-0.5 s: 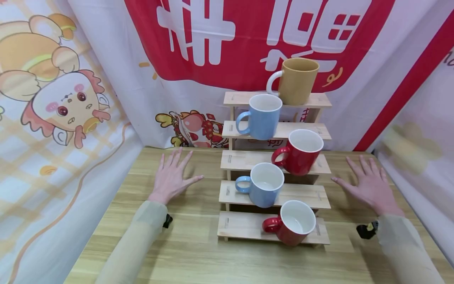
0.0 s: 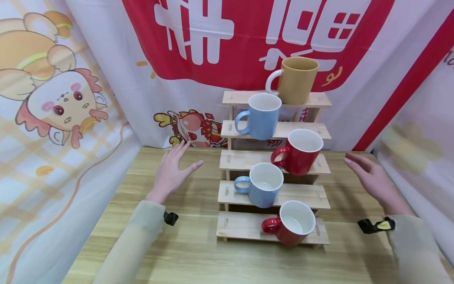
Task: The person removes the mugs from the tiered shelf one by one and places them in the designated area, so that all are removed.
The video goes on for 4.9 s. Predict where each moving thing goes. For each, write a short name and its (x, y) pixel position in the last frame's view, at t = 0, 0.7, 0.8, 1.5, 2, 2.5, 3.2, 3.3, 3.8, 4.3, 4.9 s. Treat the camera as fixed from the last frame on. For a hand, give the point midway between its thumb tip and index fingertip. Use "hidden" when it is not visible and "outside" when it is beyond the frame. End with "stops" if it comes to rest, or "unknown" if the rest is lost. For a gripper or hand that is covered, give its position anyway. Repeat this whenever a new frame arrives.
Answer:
mustard yellow mug with white handle: (297, 80) (297, 80) (297, 80) (297, 80) (297, 80) (297, 80) (273, 77) (268, 75) (247, 78) (245, 79) (199, 91)
left hand: (193, 151) (212, 127) (215, 118) (251, 74) (267, 77) (274, 77) (249, 75) (244, 75) (224, 75) (226, 74) (177, 92)
right hand: (343, 156) (316, 192) stops

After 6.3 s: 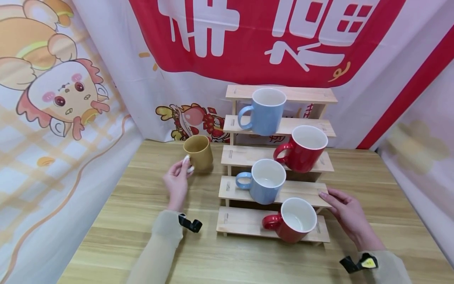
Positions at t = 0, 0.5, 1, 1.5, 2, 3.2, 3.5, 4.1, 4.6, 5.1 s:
light blue mug: (267, 111) (267, 111) (267, 111) (267, 111) (267, 111) (267, 111) (264, 111) (238, 102) (197, 108) (174, 125)
left hand: (185, 159) (190, 159) (193, 161) (187, 140) (227, 116) (243, 110) (241, 110) (213, 105) (174, 113) (154, 131)

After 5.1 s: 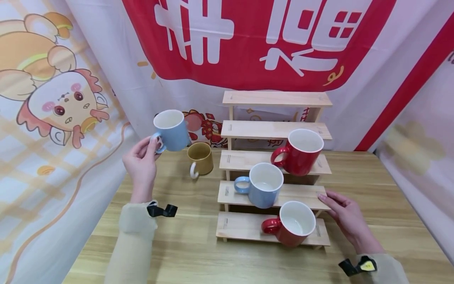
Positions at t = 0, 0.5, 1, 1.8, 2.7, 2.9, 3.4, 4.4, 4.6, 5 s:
light blue mug: (172, 131) (165, 146) (175, 154) (178, 157) stops
left hand: (153, 137) (150, 153) (161, 160) (168, 165) (184, 139) (200, 137) (245, 145) (275, 151) stops

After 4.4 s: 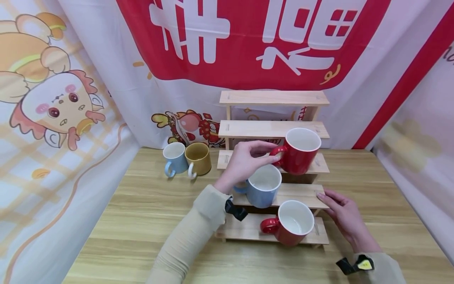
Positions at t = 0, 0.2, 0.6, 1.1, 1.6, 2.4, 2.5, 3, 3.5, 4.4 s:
red mug with white interior: (300, 151) (299, 151) (299, 150) (298, 150) (295, 139) (232, 123) (221, 123) (180, 128) (155, 136) (146, 151)
left hand: (273, 150) (272, 148) (275, 148) (274, 148) (269, 143) (210, 132) (200, 133) (162, 139) (140, 145) (135, 160)

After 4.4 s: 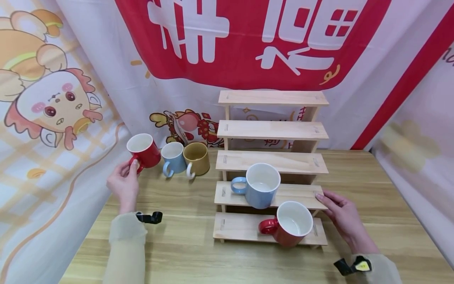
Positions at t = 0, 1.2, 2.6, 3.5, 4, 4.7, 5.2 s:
red mug with white interior: (144, 151) (150, 158) stops
left hand: (133, 159) (138, 165) (195, 145) (233, 179) (241, 181) stops

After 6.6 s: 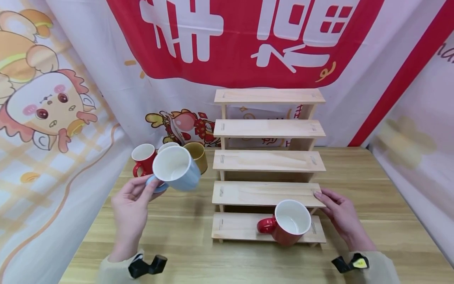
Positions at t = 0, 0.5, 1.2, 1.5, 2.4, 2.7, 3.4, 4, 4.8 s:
light blue mug: (176, 168) (149, 173) (141, 186) stops
left hand: (153, 179) (130, 185) (126, 195) (128, 196) (131, 178) (155, 174) (246, 212) (267, 222) (268, 223)

